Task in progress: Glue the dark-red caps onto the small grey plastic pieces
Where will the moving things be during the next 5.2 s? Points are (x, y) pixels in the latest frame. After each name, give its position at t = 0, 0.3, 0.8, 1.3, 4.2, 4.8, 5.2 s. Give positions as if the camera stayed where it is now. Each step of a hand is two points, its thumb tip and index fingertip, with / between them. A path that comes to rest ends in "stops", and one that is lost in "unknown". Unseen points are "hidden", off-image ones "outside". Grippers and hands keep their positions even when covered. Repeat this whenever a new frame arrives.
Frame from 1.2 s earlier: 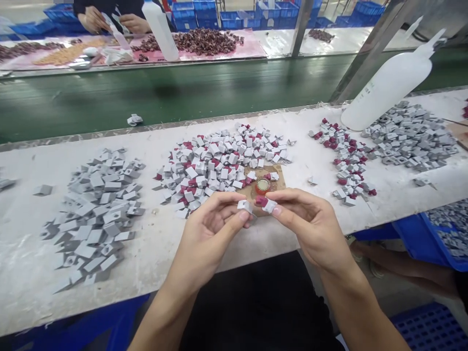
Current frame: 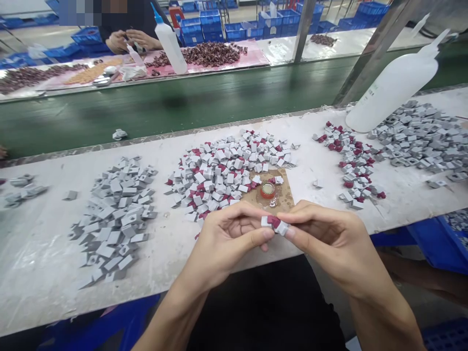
small grey plastic piece: (266, 221) (274, 221) (286, 221) (288, 224) hidden hidden hidden
small grey piece with dark-red cap: (279, 226) (288, 225) (301, 226) (301, 230) hidden hidden hidden
left hand: (288, 242)/(274, 222) (298, 243)/(281, 227) (307, 246)/(290, 222) (313, 251)/(292, 230) unknown
right hand: (280, 228)/(275, 220) (289, 227)/(288, 219) (301, 227)/(302, 219) (299, 230)/(297, 223) outside outside outside

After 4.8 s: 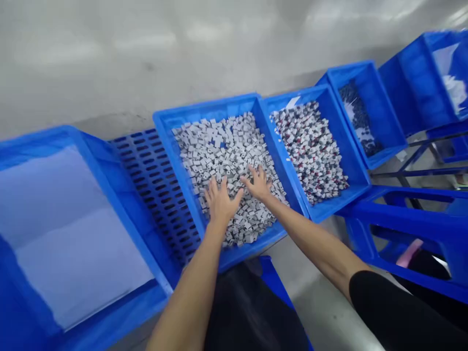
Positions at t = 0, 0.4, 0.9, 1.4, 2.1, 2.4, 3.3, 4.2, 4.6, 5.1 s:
handful of grey plastic pieces: hidden hidden hidden hidden (235, 200) (234, 202) (226, 209) hidden hidden hidden
left hand: (241, 192)/(230, 181) (233, 192)/(231, 188) (231, 193)/(228, 188) (231, 191)/(228, 187) (232, 204)/(232, 200) (232, 203)/(228, 196) (216, 212)/(225, 204) unknown
right hand: (240, 177)/(248, 168) (235, 185)/(237, 181) (237, 185)/(235, 183) (234, 183)/(235, 186) (238, 184)/(237, 190) (235, 187)/(233, 187) (229, 207)/(225, 200) unknown

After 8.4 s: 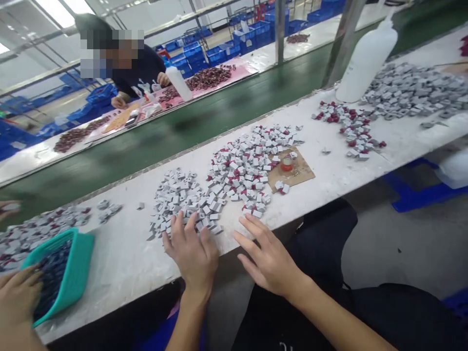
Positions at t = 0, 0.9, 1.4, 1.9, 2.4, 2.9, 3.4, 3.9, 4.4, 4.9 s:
left hand: (205, 228)/(199, 215) (205, 243)/(202, 238) (216, 247)/(213, 248) outside outside outside outside outside outside outside
right hand: (242, 253)/(229, 236) (338, 266)/(330, 262) (341, 267)/(333, 265) outside outside outside outside outside outside outside

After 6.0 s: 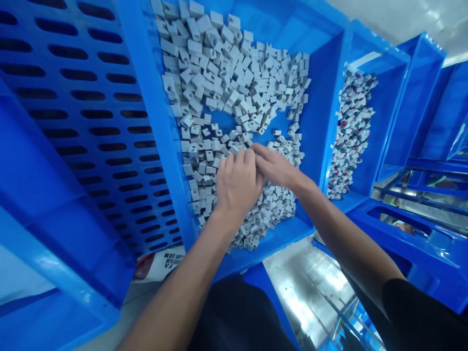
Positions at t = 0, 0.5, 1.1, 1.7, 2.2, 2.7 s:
left hand: (255, 168)/(257, 162) (248, 162)/(239, 146) (246, 174)/(248, 167) (249, 202)/(254, 191) (250, 213)/(253, 194) (263, 214)/(255, 189)
right hand: (246, 154)/(244, 161) (271, 148)/(271, 142) (253, 156)/(258, 166) (262, 187)/(254, 182) (284, 200)/(283, 180) (273, 197)/(268, 183)

